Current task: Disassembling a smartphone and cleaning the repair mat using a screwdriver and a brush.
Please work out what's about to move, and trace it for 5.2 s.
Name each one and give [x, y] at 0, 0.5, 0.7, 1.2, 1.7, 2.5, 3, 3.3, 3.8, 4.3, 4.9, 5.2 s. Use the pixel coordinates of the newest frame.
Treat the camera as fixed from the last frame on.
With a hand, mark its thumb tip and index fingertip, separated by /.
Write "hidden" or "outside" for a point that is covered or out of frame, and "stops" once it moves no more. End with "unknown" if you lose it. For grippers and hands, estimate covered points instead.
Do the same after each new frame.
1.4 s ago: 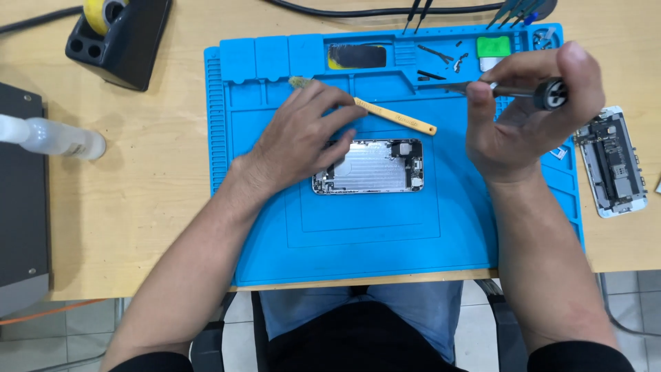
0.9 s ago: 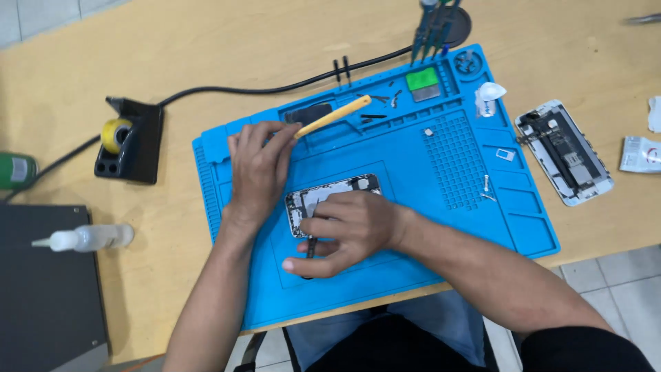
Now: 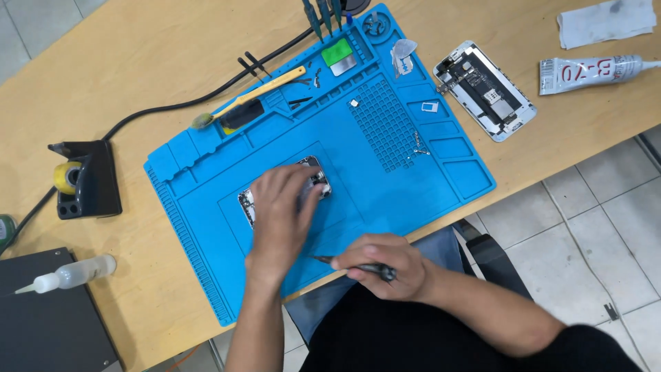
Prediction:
black precision screwdriver: [354, 266] [431, 249] [424, 248] [409, 226] [368, 257] [349, 258] [380, 231] [399, 229] [392, 232] [394, 228] [403, 221] [400, 215]
small metal bracket: [417, 138] hidden hidden hidden [335, 264] [322, 268] hidden hidden hidden hidden hidden hidden
left hand: [320, 187]/[322, 170] [413, 142]/[410, 132] [420, 144]/[419, 135] [321, 257]/[323, 235] [288, 294]/[283, 279] [270, 276]/[274, 282] [265, 210]/[266, 213] [272, 172]/[268, 183] [236, 178]/[236, 181] [277, 164]/[278, 170] [285, 169]/[280, 172] [297, 204]/[274, 184]
right hand: [348, 272]/[358, 248] [429, 253]/[449, 233] [426, 251]/[442, 229] [384, 235]/[385, 216] [340, 265]/[345, 257] [324, 266]/[326, 260] [361, 228]/[357, 225] [388, 224]/[380, 223] [374, 210]/[362, 216] [374, 203]/[362, 210] [380, 204]/[383, 190] [401, 222]/[413, 191]

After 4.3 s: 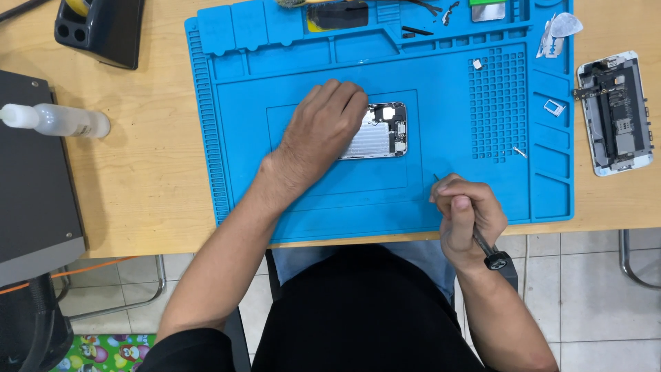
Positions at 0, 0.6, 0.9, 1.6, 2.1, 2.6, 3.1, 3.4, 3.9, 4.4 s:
black precision screwdriver: [470, 226] [481, 222] [495, 218] [473, 200] [490, 215] [592, 180] [577, 168] [575, 166] [571, 167] [552, 183]
silver phone rear housing: [360, 133] [360, 133] [354, 136] [355, 141] [356, 144] [353, 148] stops
left hand: [356, 99]/[356, 107] [361, 109]/[358, 110] [368, 156]/[356, 122] [343, 163]/[337, 144] [350, 163]/[343, 137] [341, 161]/[340, 137] [342, 162]/[341, 136] [341, 162]/[340, 137] stops
right hand: [462, 192]/[437, 192] [465, 195]/[472, 181] [493, 226]/[526, 200] [470, 206]/[520, 172] [464, 214]/[538, 228] [573, 170]/outside [557, 158]/[636, 181] [553, 158]/[633, 181] [548, 161]/[633, 175] [524, 172]/[532, 152]

